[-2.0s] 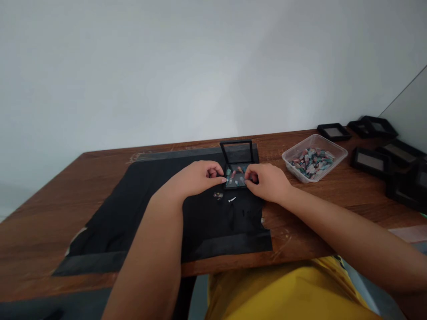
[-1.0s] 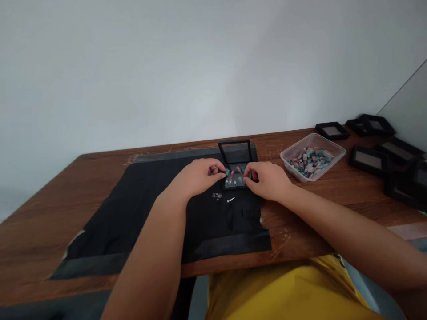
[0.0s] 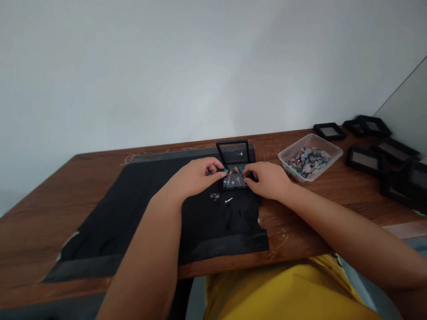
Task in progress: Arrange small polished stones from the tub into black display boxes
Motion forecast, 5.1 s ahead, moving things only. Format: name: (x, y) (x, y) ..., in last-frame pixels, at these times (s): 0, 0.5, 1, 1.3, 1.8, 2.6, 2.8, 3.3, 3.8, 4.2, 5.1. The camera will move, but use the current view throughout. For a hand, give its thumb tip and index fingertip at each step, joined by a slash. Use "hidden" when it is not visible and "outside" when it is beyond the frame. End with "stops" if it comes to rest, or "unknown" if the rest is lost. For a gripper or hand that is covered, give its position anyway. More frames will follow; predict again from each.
left hand: (224, 174)/(221, 171) (224, 181)/(219, 178) (224, 172)/(219, 172) (221, 169)/(217, 171) (222, 173)/(218, 174) (216, 199)/(214, 193) (216, 200)/(213, 196) (227, 181)/(216, 185) (233, 183)/(219, 183) (234, 183)/(219, 183) (233, 181)/(227, 178)

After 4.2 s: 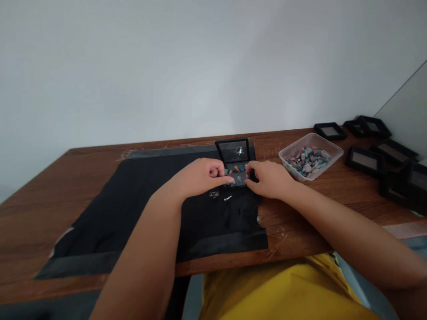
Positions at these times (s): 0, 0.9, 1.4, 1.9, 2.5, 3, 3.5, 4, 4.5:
left hand: (233, 181)/(218, 181) (233, 179)/(226, 176) (230, 179)/(223, 176) (232, 181)/(226, 178) (233, 179)/(228, 180) (233, 178)/(233, 181) (233, 178)/(236, 180) stops
right hand: (247, 180)/(248, 176) (243, 181)/(237, 179) (242, 180)/(238, 179) (242, 180)/(239, 179) (243, 181)/(241, 177) stops

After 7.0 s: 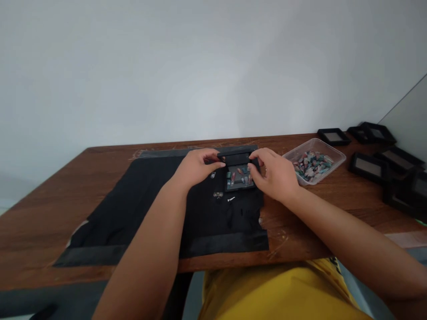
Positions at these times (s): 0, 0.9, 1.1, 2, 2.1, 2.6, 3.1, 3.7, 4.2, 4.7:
black display box with colorful stones: (238, 174) (237, 177) (238, 177) (238, 177) (238, 178) (239, 178) (241, 175) (242, 169) (243, 166) (240, 164)
left hand: (225, 163)/(223, 161) (215, 162)/(221, 155) (213, 158)/(216, 152) (212, 180)/(213, 171) (213, 180)/(213, 172) (214, 178)/(215, 173) (220, 176)/(220, 168) (225, 173)/(228, 176) (235, 168)/(208, 187) (230, 165)/(215, 185)
right hand: (252, 164)/(249, 159) (243, 177)/(246, 174) (243, 181)/(246, 179) (246, 191)/(248, 182) (244, 192)/(243, 174) (239, 192)/(240, 160) (242, 192)/(242, 160) (240, 186)/(246, 151) (236, 183)/(247, 149) (234, 181)/(250, 142)

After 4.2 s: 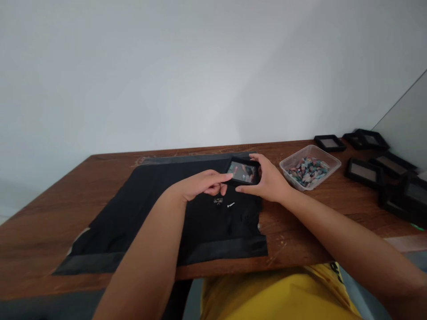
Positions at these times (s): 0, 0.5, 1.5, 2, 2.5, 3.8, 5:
black display box with colorful stones: (242, 172) (240, 171) (242, 165) (243, 165) (243, 164) (251, 156) (247, 157)
left hand: (235, 174)/(209, 193) (230, 172)/(215, 191) (235, 169)/(222, 187) (236, 169)/(223, 186) (238, 170)/(223, 186) (216, 162)/(212, 176) (217, 173)/(211, 175)
right hand: (236, 189)/(247, 156) (234, 187)/(250, 148) (243, 160)/(248, 163) (246, 159)/(251, 160) (246, 159)/(251, 161) (258, 153)/(263, 155) (253, 153)/(259, 153)

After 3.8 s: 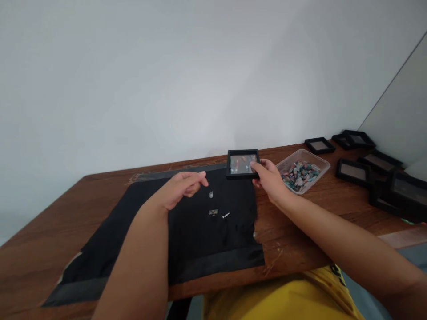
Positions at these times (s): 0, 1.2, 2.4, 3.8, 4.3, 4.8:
black display box with colorful stones: (243, 164) (238, 166) (404, 129) (129, 212) stops
empty black display box: (408, 191) (408, 191) (408, 191) (408, 191) (412, 199) hidden
left hand: (208, 174)/(206, 187) (211, 184)/(206, 186) (218, 180)/(212, 177) (233, 176)/(233, 178) (233, 174)/(232, 174) (233, 174)/(231, 174)
right hand: (249, 161)/(255, 162) (244, 161)/(250, 161) (417, 124)/outside (137, 203)/(152, 201) (385, 189)/(378, 161) unknown

